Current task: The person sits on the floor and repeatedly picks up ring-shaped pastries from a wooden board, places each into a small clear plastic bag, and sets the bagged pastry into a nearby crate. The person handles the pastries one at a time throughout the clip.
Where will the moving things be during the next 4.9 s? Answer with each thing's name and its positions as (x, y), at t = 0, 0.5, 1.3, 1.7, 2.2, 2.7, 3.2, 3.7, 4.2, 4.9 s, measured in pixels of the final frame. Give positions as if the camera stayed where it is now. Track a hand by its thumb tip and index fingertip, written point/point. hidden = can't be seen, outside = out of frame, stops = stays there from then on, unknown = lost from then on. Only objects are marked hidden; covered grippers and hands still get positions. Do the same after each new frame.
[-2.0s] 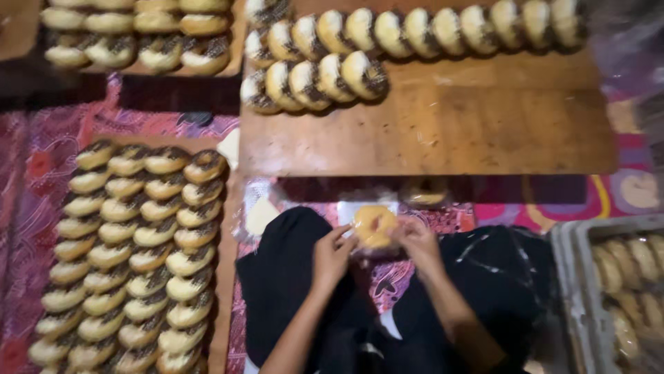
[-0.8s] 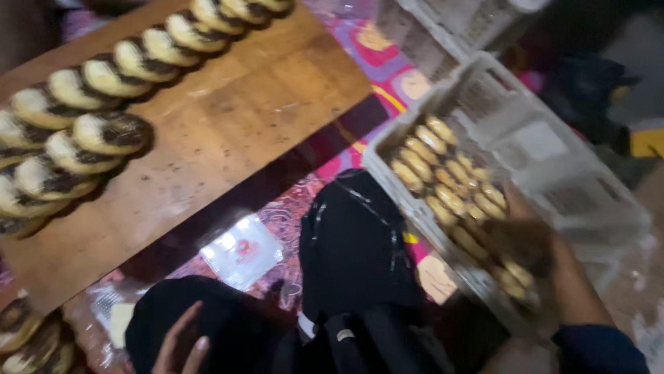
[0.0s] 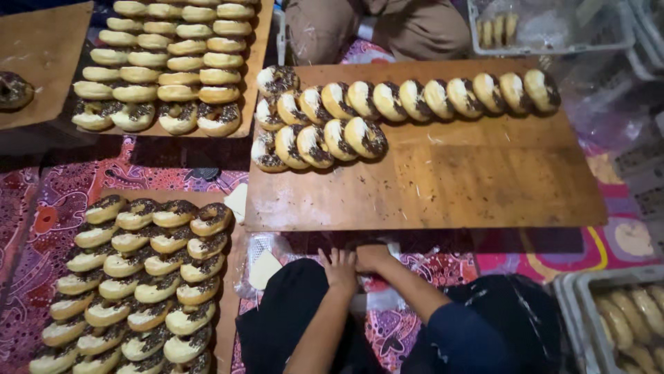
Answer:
ring pastry with sprinkles: (365, 137) (365, 137) (427, 199) (428, 304) (448, 329) (413, 284) outside outside (317, 293) (430, 249)
small clear plastic bag: (373, 280) (306, 261) (347, 272) (381, 281) (425, 312) (423, 298) outside outside (317, 297) (430, 249)
left hand: (356, 272)/(351, 247) (289, 256)/(305, 245) (327, 264)/(335, 254) (364, 266)/(372, 253) (413, 305)/(401, 269) (413, 291)/(422, 285) (425, 345)/(434, 340) outside (299, 328)/(297, 324) (363, 275)/(355, 247)
right hand: (355, 264)/(361, 258) (362, 210)/(370, 187) (412, 224)/(470, 188) (425, 340)/(508, 294) (446, 356)/(530, 302) (455, 326)/(513, 291) (461, 354)/(452, 334) outside (356, 300)/(351, 299) (412, 246)/(432, 240)

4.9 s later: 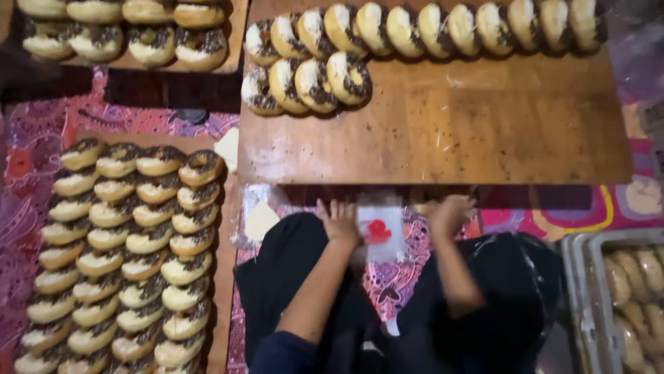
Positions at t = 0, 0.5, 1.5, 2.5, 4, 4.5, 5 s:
ring pastry with sprinkles: (349, 78) (349, 78) (349, 78) (471, 300) outside (382, 362) (314, 261)
small clear plastic bag: (379, 231) (378, 241) (279, 246) (439, 282) outside (382, 370) (313, 262)
left hand: (359, 231)/(352, 202) (355, 227)/(343, 199) (268, 242)/(290, 224) (420, 270)/(429, 240) outside/(441, 365) (345, 295)/(358, 289) (293, 280)/(290, 272)
right hand: (411, 202)/(432, 195) (359, 214)/(361, 212) (417, 180)/(470, 128) (430, 303)/(547, 262) (516, 281)/(519, 245) (400, 283)/(383, 277) (346, 258)/(350, 259)

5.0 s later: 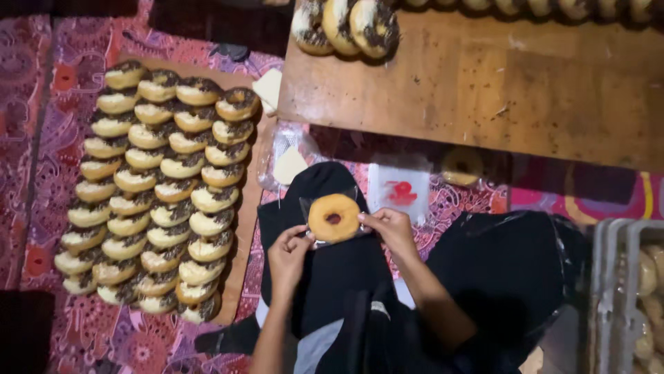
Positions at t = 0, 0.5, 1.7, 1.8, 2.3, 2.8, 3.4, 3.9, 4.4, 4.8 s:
ring pastry with sprinkles: (333, 218) (450, 188) (458, 176) stops
ring pastry with sprinkles: (373, 28) (373, 28) (373, 28) (373, 28) (373, 28) (448, 225) (427, 214) (467, 353) (428, 339) (343, 230)
small clear plastic bag: (333, 218) (450, 187) (457, 179) stops
small clear plastic bag: (398, 192) (398, 192) (311, 191) (277, 177) (289, 183) (380, 194) (420, 206) (447, 318) (417, 315) (341, 227)
left hand: (310, 238)/(308, 231) (375, 217)/(364, 184) (291, 184)/(312, 178) (268, 183)/(285, 178) (277, 193)/(290, 186) (347, 174)/(371, 169) (415, 209)/(426, 203) (425, 290)/(429, 290) (410, 314)/(439, 302) (313, 238)/(314, 233)
right hand: (362, 223)/(365, 225) (430, 180)/(436, 173) (353, 181)/(356, 159) (356, 87)/(386, 60) (436, 157)/(494, 104) (432, 236)/(510, 174) (454, 244)/(477, 212) (458, 293)/(465, 281) (427, 330)/(419, 304) (376, 222)/(367, 222)

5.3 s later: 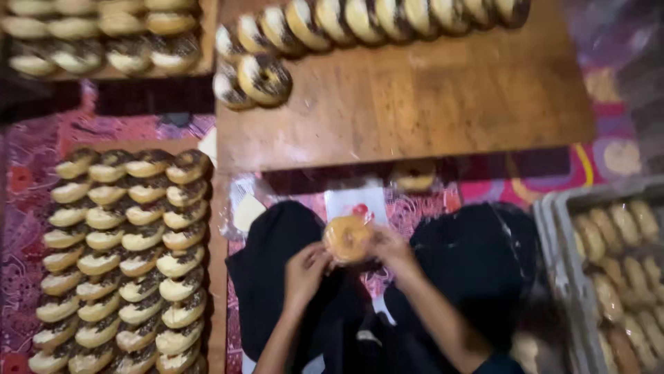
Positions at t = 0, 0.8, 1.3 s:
ring pastry with sprinkles: (414, 184) (535, 323) outside
ring pastry with sprinkles: (414, 172) (542, 348) outside
ring pastry with sprinkles: (349, 239) outside outside
small clear plastic bag: (349, 239) outside outside
left hand: (323, 260)/(324, 255) (376, 353)/(388, 323) (344, 342)/(352, 322)
right hand: (365, 246)/(366, 233) outside/(582, 330) outside

